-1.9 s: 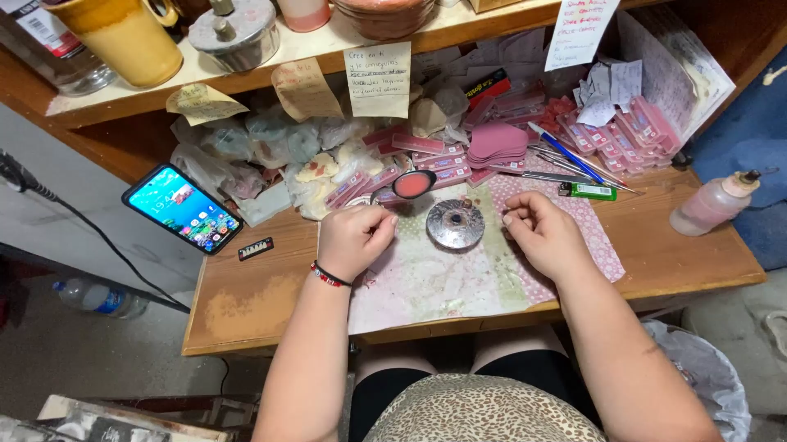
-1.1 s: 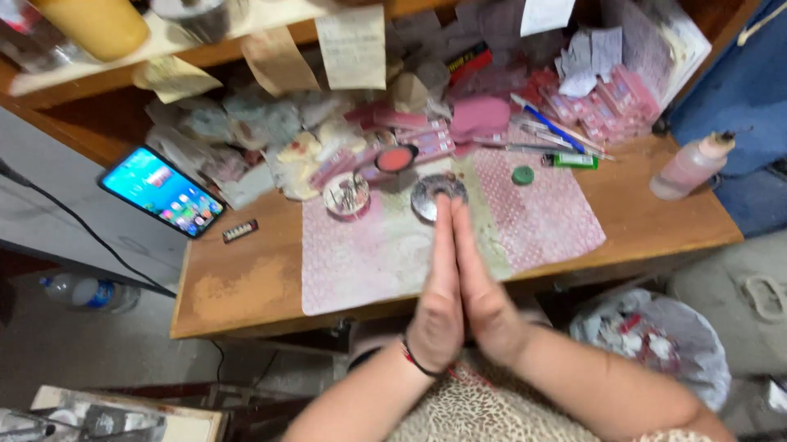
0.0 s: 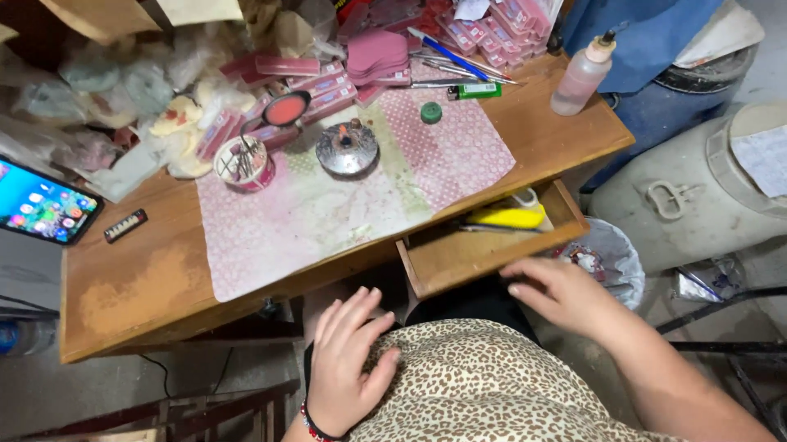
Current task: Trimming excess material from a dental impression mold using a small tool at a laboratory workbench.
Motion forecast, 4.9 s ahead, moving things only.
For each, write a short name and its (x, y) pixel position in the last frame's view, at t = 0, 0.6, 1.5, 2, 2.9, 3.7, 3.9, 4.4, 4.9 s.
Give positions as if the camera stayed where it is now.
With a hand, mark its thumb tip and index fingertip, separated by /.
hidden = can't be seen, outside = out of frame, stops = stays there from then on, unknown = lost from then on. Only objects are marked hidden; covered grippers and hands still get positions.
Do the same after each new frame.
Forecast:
wooden desk drawer: (489, 239) (511, 277) (511, 277) (516, 287) (463, 227) hidden hidden hidden hidden
metal nippers: (526, 200) (526, 200) (562, 227) (586, 246) (475, 144) hidden hidden hidden hidden
left hand: (396, 348)/(393, 317) (467, 422)/(472, 395) (472, 420)/(474, 393) (481, 389)/(474, 381) (362, 295)/(376, 298) outside outside outside outside
right hand: (513, 292)/(504, 276) (574, 369)/(558, 358) (538, 289)/(525, 287) (590, 261)/(553, 238) (484, 157)/(479, 150) outside outside outside outside

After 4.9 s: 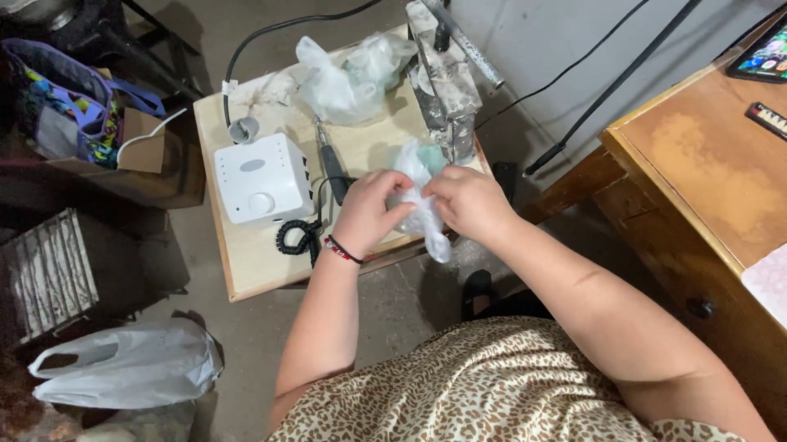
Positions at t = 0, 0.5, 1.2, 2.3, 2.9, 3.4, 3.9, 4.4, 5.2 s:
translucent white plastic bag: (418, 190) (429, 184) (420, 201) (433, 202) stops
white handwritten paper note: hidden hidden hidden hidden (397, 213) (451, 209) (456, 216) (494, 221) (495, 225)
left hand: (410, 209)/(409, 188) (367, 200)/(364, 167) (414, 237)/(399, 227) (402, 214)/(395, 173) (376, 194)/(367, 171) (410, 182)/(400, 186) (453, 213)/(432, 171) (475, 257)/(452, 157) (462, 229)/(442, 224)
right hand: (436, 202)/(431, 195) (495, 182)/(485, 158) (440, 254)/(435, 252) (451, 202)/(456, 179) (437, 192)/(431, 185) (471, 201)/(467, 192) (482, 250)/(483, 226) (521, 217)/(556, 225) (520, 246)/(541, 258)

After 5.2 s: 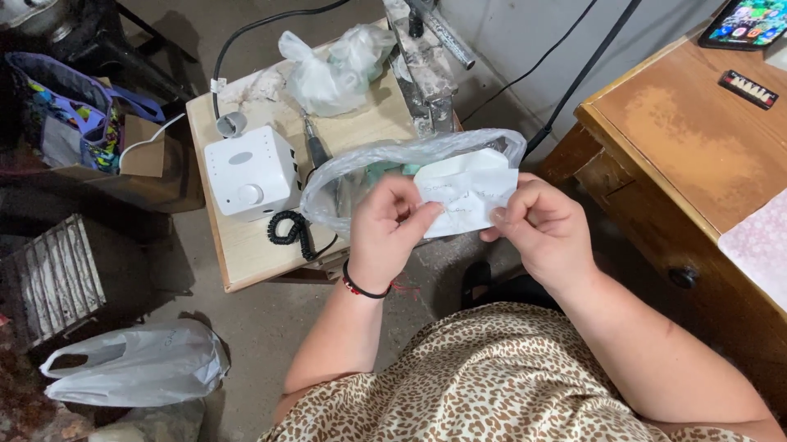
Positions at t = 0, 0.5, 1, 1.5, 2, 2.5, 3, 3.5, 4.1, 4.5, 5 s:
translucent white plastic bag: (406, 179) (406, 179) (406, 179) (406, 179) (409, 192) (393, 188) (393, 174) (496, 178) hidden hidden hidden
white handwritten paper note: (465, 194) (474, 190) (475, 189) (467, 189) (384, 207) (376, 183) (376, 183) (376, 183) hidden hidden hidden
mint green dental mold: (393, 169) (393, 169) (393, 169) (393, 169) (393, 169) (386, 166) (417, 147) (770, 339) outside outside outside
left hand: (437, 202)/(417, 198) (441, 228)/(440, 180) (437, 229)/(437, 178) (433, 229)/(433, 181) (366, 213)/(381, 213) (356, 200)/(358, 166) (368, 169)/(363, 129) (614, 324)/(659, 292) outside outside outside
right hand: (493, 216)/(513, 226) (504, 218)/(508, 164) (506, 221)/(519, 158) (499, 216)/(508, 158) (445, 179)/(425, 168) (420, 188)/(424, 167) (448, 162)/(441, 143) (719, 366)/(701, 327) outside outside outside

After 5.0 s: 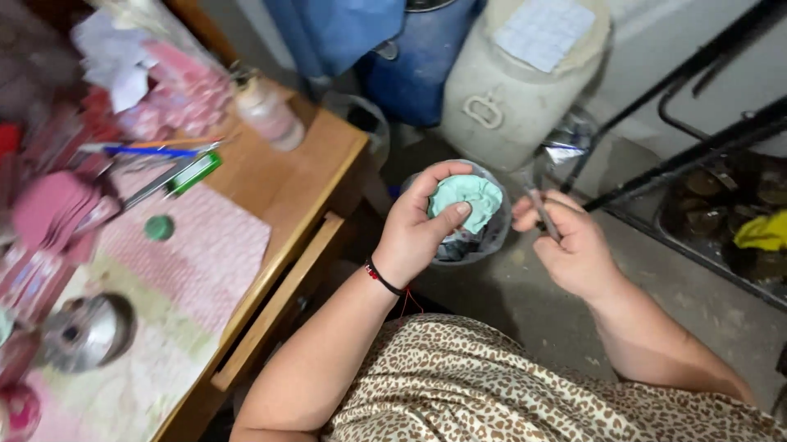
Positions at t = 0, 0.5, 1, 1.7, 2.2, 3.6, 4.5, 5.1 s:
metal nippers: (544, 211) (515, 207) (493, 212) (490, 206) (492, 204) (479, 202) (497, 214) (483, 218)
mint green dental mold: (465, 204) (468, 191) (450, 205) (440, 200) (447, 200) (440, 215) (439, 195) (425, 177)
left hand: (466, 205)/(466, 170) (467, 204)/(464, 175) (454, 214)/(454, 189) (446, 203)/(443, 177) (450, 200)/(448, 187) (448, 206)/(453, 209) (456, 191)/(444, 171) (441, 181)/(418, 147)
right hand: (537, 239)/(520, 227) (541, 254)/(500, 218) (523, 250)/(487, 225) (529, 236)/(505, 231) (523, 239)/(489, 218) (515, 231)/(480, 212) (528, 241)/(481, 221) (502, 258)/(466, 219)

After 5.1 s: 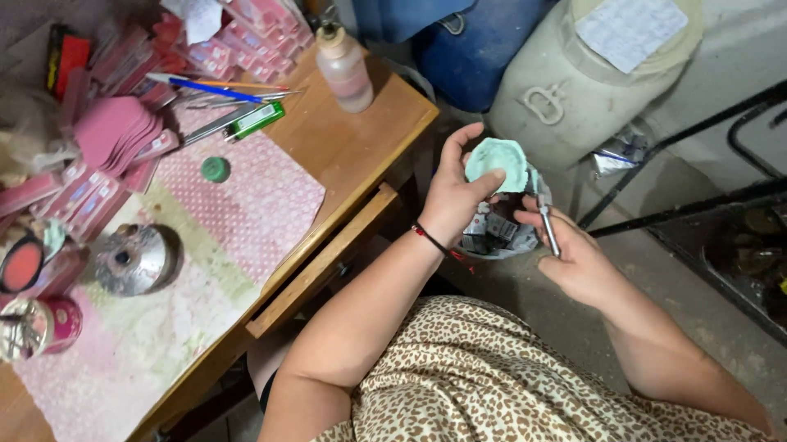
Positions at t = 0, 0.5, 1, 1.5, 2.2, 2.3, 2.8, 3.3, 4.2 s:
metal nippers: (545, 219) (540, 216) (526, 201) (517, 198) (533, 199) (533, 197) (538, 199) stops
mint green dental mold: (497, 166) (504, 166) (499, 169) (491, 168) (492, 172) (490, 170) (496, 183) (500, 188) (503, 203)
left hand: (500, 173)/(482, 133) (507, 170)/(491, 148) (498, 174)/(479, 158) (490, 172)/(471, 157) (498, 180)/(486, 157) (496, 179)/(486, 156) (499, 195)/(494, 163) (503, 201)/(503, 173) (497, 216)/(510, 187)
right hand: (546, 263)/(516, 216) (539, 259)/(514, 207) (512, 242)/(508, 213) (504, 240)/(500, 215) (537, 237)/(514, 211) (543, 233)/(523, 220) (553, 232)/(530, 221) (554, 234)/(531, 218) (574, 230)/(538, 215)

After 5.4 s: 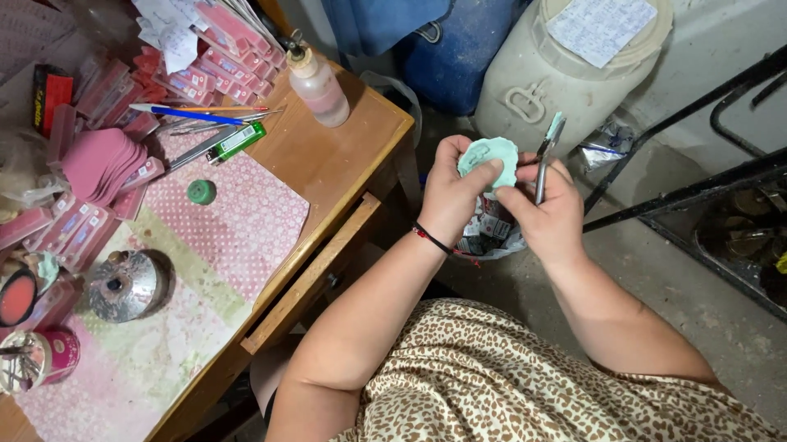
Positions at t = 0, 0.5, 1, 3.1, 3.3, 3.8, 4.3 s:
wooden desk drawer: (312, 273) (312, 273) (312, 273) (312, 273) (312, 273) (348, 288) (359, 285)
metal nippers: (545, 160) (529, 151) (541, 155) hidden hidden hidden hidden
mint green dental mold: (488, 162) (484, 159) (463, 184) (249, 362) (236, 373) outside (237, 430)
left hand: (495, 162)/(474, 153) (487, 158)/(471, 146) (477, 203)/(453, 160) (250, 377)/(239, 322) (231, 401)/(205, 354) outside outside/(208, 406)
right hand: (497, 189)/(516, 173) (507, 189)/(516, 178) (529, 177)/(538, 175) outside (454, 257)/(436, 231) (414, 323)/(414, 318) (401, 299)/(383, 279)

